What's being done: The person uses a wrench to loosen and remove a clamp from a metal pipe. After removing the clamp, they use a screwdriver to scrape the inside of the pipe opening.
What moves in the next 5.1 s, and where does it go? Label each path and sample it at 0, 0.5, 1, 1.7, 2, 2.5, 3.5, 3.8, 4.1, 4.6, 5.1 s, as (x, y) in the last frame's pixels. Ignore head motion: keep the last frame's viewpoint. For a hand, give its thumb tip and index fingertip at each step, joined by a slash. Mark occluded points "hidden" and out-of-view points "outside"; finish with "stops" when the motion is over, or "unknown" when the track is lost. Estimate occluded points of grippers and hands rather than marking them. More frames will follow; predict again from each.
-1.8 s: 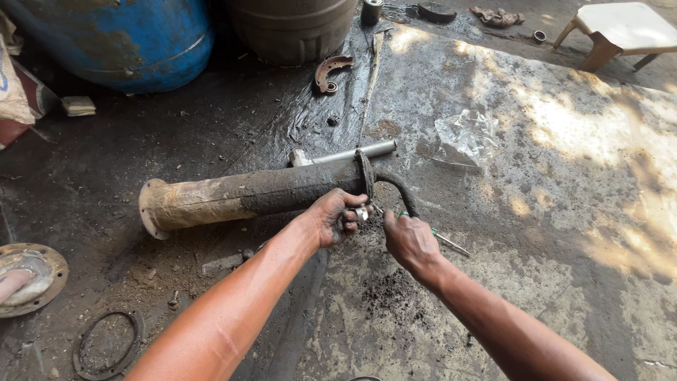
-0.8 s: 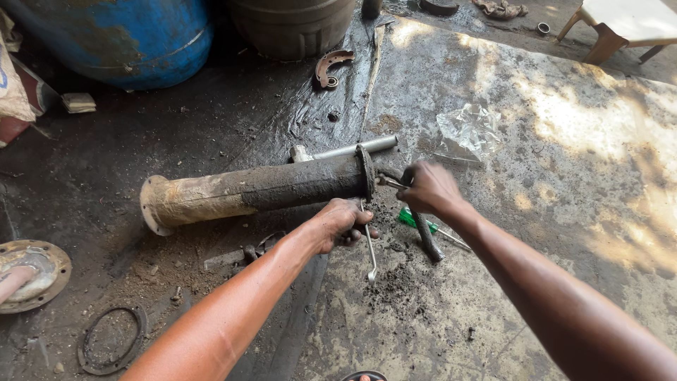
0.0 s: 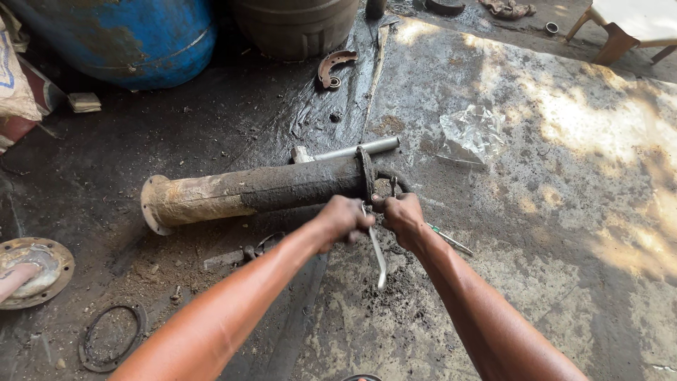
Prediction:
silver offset ring wrench: (377, 248) (358, 253) (359, 257) (361, 254) (357, 252) (351, 213) (368, 250) (351, 196) (360, 214) (363, 248) (363, 243)
dark short wrench: (394, 189) (389, 205) (388, 207) (387, 209) (382, 208) (375, 207) hidden hidden (377, 208) (382, 198) (387, 187)
left hand: (369, 217)/(365, 211) (358, 235)/(355, 223) (354, 234)/(355, 201) (364, 233)/(357, 213) (355, 236)/(351, 220) (361, 195)/(357, 199) (363, 229)/(358, 208) (357, 191)/(353, 191) (367, 194)/(366, 199) (362, 233)/(353, 210) (359, 234)/(355, 210)
right hand: (382, 201)/(380, 210) (379, 207)/(372, 211) (371, 191)/(373, 207) (385, 212)/(375, 211) (366, 193)/(374, 209) (382, 211)/(376, 203) (381, 199)/(383, 203) (382, 208)/(378, 212) (379, 214)/(378, 208) (378, 199)/(378, 204) (367, 177)/(372, 190)

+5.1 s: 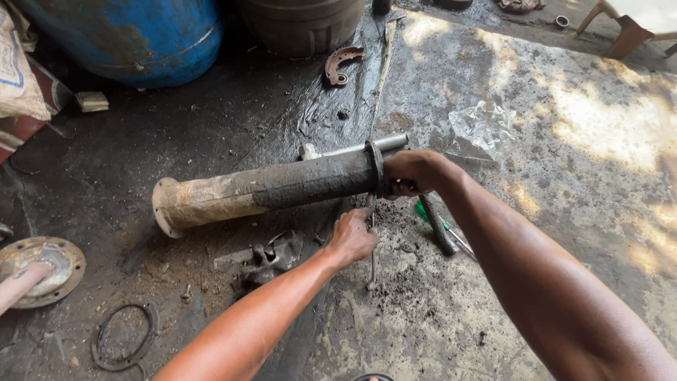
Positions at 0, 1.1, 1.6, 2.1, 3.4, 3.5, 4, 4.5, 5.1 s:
silver offset ring wrench: (373, 243) (377, 247) (371, 243) (366, 245) (374, 204) (373, 207) (378, 231) (371, 245) (376, 249)
dark short wrench: (398, 187) hidden hidden (389, 186) (395, 202) (396, 206) (391, 190) (398, 193) (399, 188)
left hand: (369, 235)/(365, 210) (367, 243)/(364, 211) (371, 238)/(366, 205) (362, 240)/(360, 211) (377, 190)/(375, 194) (378, 190)/(379, 197) (376, 203)/(378, 205) (372, 232)/(366, 209) (373, 228)/(367, 206)
right hand: (377, 177)/(383, 190) (394, 201)/(387, 200) (370, 186)/(389, 197) (377, 182)/(387, 190) (397, 207)/(396, 198) (394, 204)/(398, 205) (400, 186)/(403, 188) (394, 193)/(390, 206) (387, 190)/(388, 201)

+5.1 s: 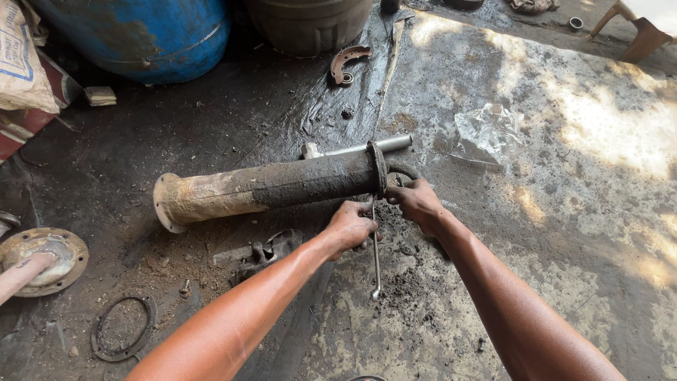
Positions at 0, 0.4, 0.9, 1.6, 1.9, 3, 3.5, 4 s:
dark short wrench: (401, 188) (403, 202) (404, 209) (396, 203) (393, 205) (405, 200) (397, 190) hidden
right hand: (389, 190)/(389, 201) (393, 199)/(395, 212) (395, 192)/(388, 202) (391, 197)/(383, 204) (386, 198)/(382, 206) (398, 204)/(399, 194) (395, 197)/(394, 192) (394, 203)/(389, 201)

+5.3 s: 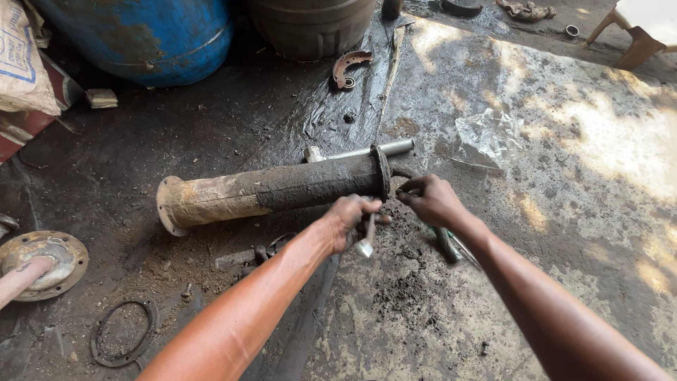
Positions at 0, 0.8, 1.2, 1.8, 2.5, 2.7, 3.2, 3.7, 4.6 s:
silver offset ring wrench: (368, 233) (379, 249) (387, 248) (390, 211) (392, 238) (379, 250) (383, 252) (392, 241) (395, 189)
dark short wrench: (408, 195) (401, 197) (399, 195) (399, 198) (412, 214) (416, 213) (406, 199) (410, 190) (411, 189)
left hand: (378, 202)/(382, 204) (378, 236)/(370, 212) (379, 218)/(380, 214) (380, 196)/(379, 198) (383, 209)/(385, 211) (379, 230)/(371, 210) (383, 227)/(383, 218) (382, 210)/(382, 209) (382, 186)/(386, 187)
right hand: (401, 197)/(400, 192) (394, 190)/(403, 201) (390, 193)/(397, 202) (399, 197)/(399, 203) (403, 194)/(401, 191) (396, 195)/(397, 208) (393, 195)/(395, 208) (395, 193)/(394, 203) (392, 195)/(390, 201)

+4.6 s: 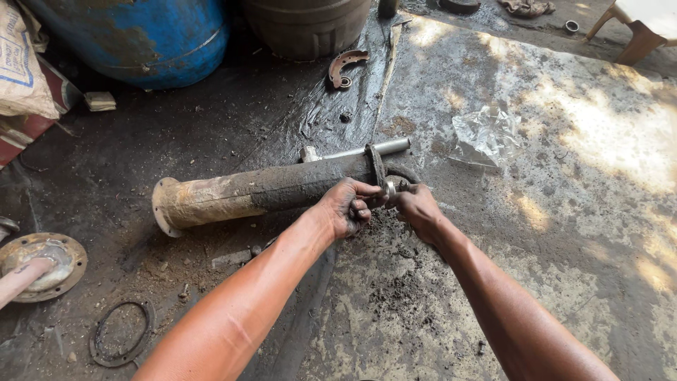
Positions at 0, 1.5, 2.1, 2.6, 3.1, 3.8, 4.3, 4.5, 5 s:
silver offset ring wrench: (388, 190) (382, 255) (369, 190) (381, 236) (380, 240) (379, 242) stops
dark short wrench: (405, 190) (403, 204) (396, 207) (397, 207) (400, 207) (399, 204) (399, 204) hidden hidden
left hand: (375, 188)/(379, 189) (377, 232)/(375, 213) (369, 192)/(372, 193) (375, 211)/(377, 209) (374, 216)/(373, 212) stops

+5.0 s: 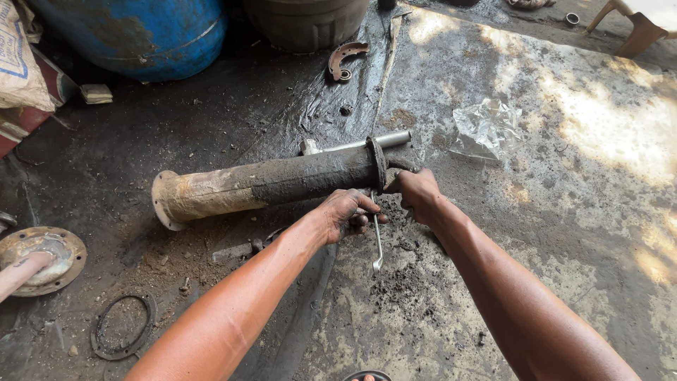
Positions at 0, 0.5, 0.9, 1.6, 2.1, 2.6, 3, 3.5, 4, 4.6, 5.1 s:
silver offset ring wrench: (378, 233) (376, 233) (373, 234) (332, 265) (332, 262) (343, 243) (351, 232) (352, 207) (373, 180) stops
dark short wrench: hidden hidden (419, 171) (407, 212) (401, 211) (414, 202) (424, 194) (436, 186) (392, 132) (384, 123) (381, 129)
left hand: (374, 207)/(375, 203) (374, 207)/(374, 205) (371, 208)/(372, 205) (348, 240)/(346, 235) (354, 242)/(356, 233) (352, 237)/(357, 231) (355, 238)/(368, 225) (362, 175)/(363, 174) (372, 154)/(375, 154) (370, 147)/(376, 150) (368, 151)/(373, 156)
right hand: (400, 186)/(391, 189) (391, 192)/(390, 194) (398, 182)/(399, 186) (400, 226)/(395, 214) (405, 209)/(392, 191) (400, 201)/(395, 214) (410, 209)/(407, 219) (447, 180)/(450, 189) (402, 127)/(408, 138) (388, 105)/(392, 113) (386, 113)/(392, 117)

